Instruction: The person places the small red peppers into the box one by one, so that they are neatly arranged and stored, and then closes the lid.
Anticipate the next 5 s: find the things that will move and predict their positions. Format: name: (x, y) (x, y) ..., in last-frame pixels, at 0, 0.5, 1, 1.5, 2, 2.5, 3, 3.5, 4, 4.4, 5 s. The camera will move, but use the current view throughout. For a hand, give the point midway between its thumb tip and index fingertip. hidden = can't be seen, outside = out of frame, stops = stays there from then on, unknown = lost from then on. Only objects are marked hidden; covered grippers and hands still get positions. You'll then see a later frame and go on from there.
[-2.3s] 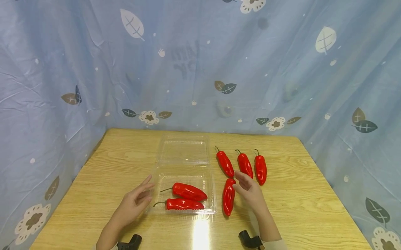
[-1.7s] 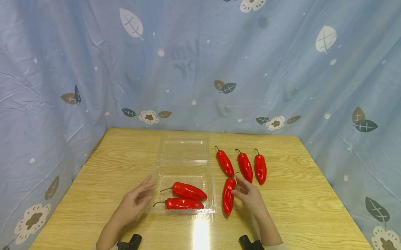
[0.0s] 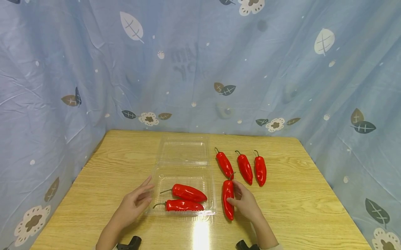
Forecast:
red pepper: (229, 199) (228, 200) (228, 201) (228, 201) (228, 197) (227, 189) (224, 181) (215, 175) (207, 172) (199, 172) (192, 179)
right hand: (231, 191) (229, 190) (228, 192) (227, 192) (227, 189) (227, 182) (223, 174) (213, 169) (203, 167) (195, 168) (188, 175)

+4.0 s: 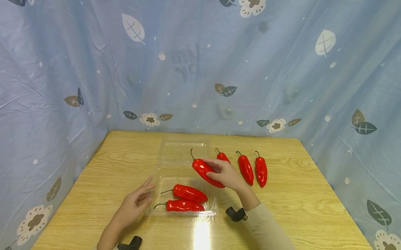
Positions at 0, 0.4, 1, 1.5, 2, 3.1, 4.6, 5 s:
red pepper: (207, 173) (200, 172) (193, 179) (192, 181) stops
right hand: (204, 168) (196, 168) (189, 176) (188, 178) (186, 180) (185, 177) (228, 159) (245, 158)

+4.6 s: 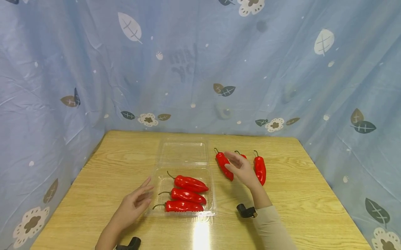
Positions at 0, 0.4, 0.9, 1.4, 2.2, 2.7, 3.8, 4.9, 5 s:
red pepper: (260, 170) (260, 170) (260, 170) (260, 170) (259, 171) (259, 171) (260, 168) (241, 168) (239, 168)
right hand: (227, 159) (244, 158) (262, 160) (267, 163) (263, 167) (263, 166) (264, 163) (243, 164) (241, 164)

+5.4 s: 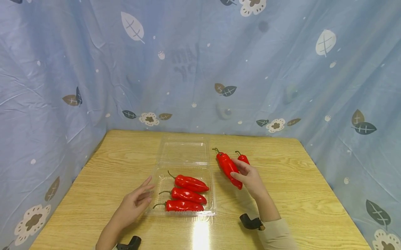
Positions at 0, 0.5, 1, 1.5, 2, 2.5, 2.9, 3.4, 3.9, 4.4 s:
red pepper: (230, 170) (219, 174) (209, 176) (200, 182) (192, 192) (188, 197) (186, 200) stops
right hand: (232, 167) (220, 170) (210, 173) (199, 181) (190, 190) (185, 196) (184, 200) stops

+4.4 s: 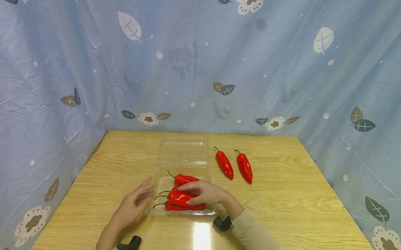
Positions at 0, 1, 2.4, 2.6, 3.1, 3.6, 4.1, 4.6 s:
right hand: (182, 199) (184, 191) (230, 162) (237, 160) (247, 159) (249, 162) stops

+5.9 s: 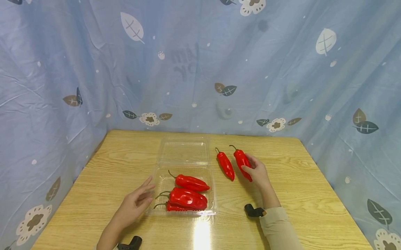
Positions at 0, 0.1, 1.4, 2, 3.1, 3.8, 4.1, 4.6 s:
red pepper: (242, 165) (242, 165) (221, 166) (211, 171) (198, 179) (191, 184) (190, 185) (190, 187)
right hand: (245, 161) (244, 161) (221, 163) (210, 168) (196, 176) (189, 182) (187, 184) (187, 186)

